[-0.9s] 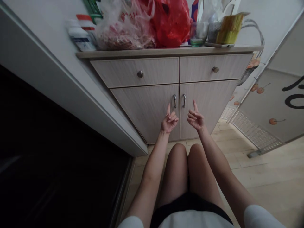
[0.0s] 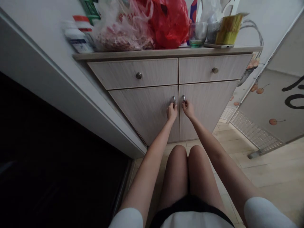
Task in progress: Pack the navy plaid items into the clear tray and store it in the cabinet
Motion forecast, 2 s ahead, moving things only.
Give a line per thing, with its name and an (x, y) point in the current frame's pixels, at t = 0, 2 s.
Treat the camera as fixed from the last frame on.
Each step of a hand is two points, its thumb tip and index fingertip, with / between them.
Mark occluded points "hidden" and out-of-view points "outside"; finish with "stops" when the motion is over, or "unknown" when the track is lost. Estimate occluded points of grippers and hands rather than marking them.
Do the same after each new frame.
light wood cabinet door: (148, 114) (98, 147)
light wood cabinet door: (205, 110) (252, 125)
left hand: (176, 105)/(177, 105) (79, 190)/(62, 179)
right hand: (181, 102)/(181, 103) (296, 151)/(288, 141)

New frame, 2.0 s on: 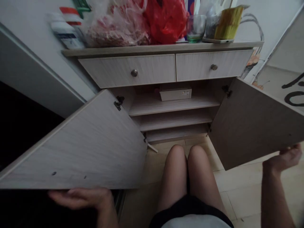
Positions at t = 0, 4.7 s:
light wood cabinet door: (252, 124) (245, 124)
white plastic box: (175, 93) (148, 101)
left hand: (72, 195)/(53, 184) (130, 104)/(132, 106)
right hand: (297, 150)/(289, 140) (191, 95)/(192, 82)

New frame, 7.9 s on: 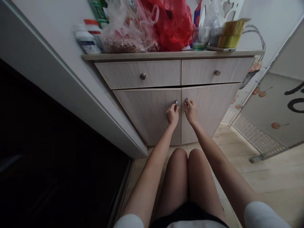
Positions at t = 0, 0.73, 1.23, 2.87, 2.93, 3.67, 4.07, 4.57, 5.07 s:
light wood cabinet door: (152, 117) (151, 115) (151, 115) (151, 115) (151, 115) (151, 116) (152, 121) (147, 126) (135, 134)
light wood cabinet door: (207, 113) (206, 112) (207, 111) (207, 113) (207, 113) (207, 113) (210, 117) (220, 118) (233, 128)
left hand: (178, 108)/(177, 105) (178, 105)/(177, 102) (177, 105)/(177, 101) (172, 105)/(174, 115) (175, 105)/(175, 111) (177, 108)/(178, 109) (174, 118)/(175, 120) (161, 136)/(161, 136) (135, 154)/(134, 155)

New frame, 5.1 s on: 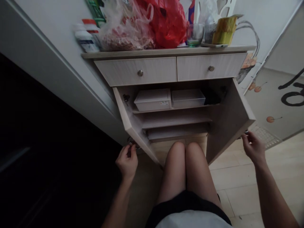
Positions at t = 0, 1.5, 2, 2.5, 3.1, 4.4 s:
light wood cabinet door: (134, 128) (100, 137) stops
light wood cabinet door: (227, 122) hidden (247, 117) stops
clear plastic tray: (187, 98) (187, 98) (188, 98) (188, 98) (189, 109) (184, 135)
left hand: (134, 145)/(134, 146) (86, 162)/(81, 157) (174, 102)/(176, 103) (175, 100)/(176, 102) (170, 118)/(170, 119) (165, 140)/(167, 136)

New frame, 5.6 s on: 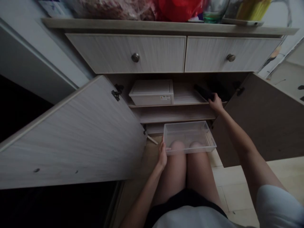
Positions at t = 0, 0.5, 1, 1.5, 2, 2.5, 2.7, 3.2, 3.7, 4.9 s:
navy plaid folded umbrella: (205, 93) (192, 131) (186, 130) (188, 130) (188, 130) (188, 130) (188, 130) (186, 130) (187, 130) (188, 127)
black plaid folded umbrella: (217, 89) (217, 89) (217, 89) (217, 89) (215, 90) (207, 98) (199, 111) (189, 138) (188, 137) (190, 133)
right hand: (209, 100)/(211, 94) (208, 131)/(202, 125) (199, 133)/(193, 127) (211, 103)/(211, 100) (213, 100)/(220, 94) (210, 105)/(215, 100) (210, 117)/(210, 110) (202, 138)/(196, 133) (201, 138)/(196, 133) (216, 97)/(220, 97)

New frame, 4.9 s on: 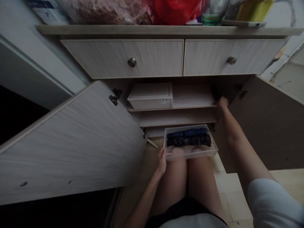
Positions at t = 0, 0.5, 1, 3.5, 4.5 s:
white plastic box: (151, 96) (151, 96) (151, 96) (154, 99) (154, 104)
clear plastic tray: (190, 142) (190, 143) (190, 143) (192, 142) (199, 138)
navy plaid folded umbrella: (188, 133) (187, 134) (188, 135) (190, 134) (198, 130)
black plaid folded umbrella: (189, 141) (188, 143) (188, 143) (192, 143) (199, 138)
navy patterned folded umbrella: (219, 95) (206, 101) (196, 148) (193, 153) (201, 147)
left hand: (165, 147)/(165, 141) (164, 147)/(165, 141) (165, 147)/(167, 140) (131, 96)/(137, 103) (133, 104)/(136, 107)
right hand: (217, 100)/(221, 100) (210, 106)/(210, 106) (211, 145)/(204, 138) (211, 135)/(204, 135) (218, 135)/(215, 134)

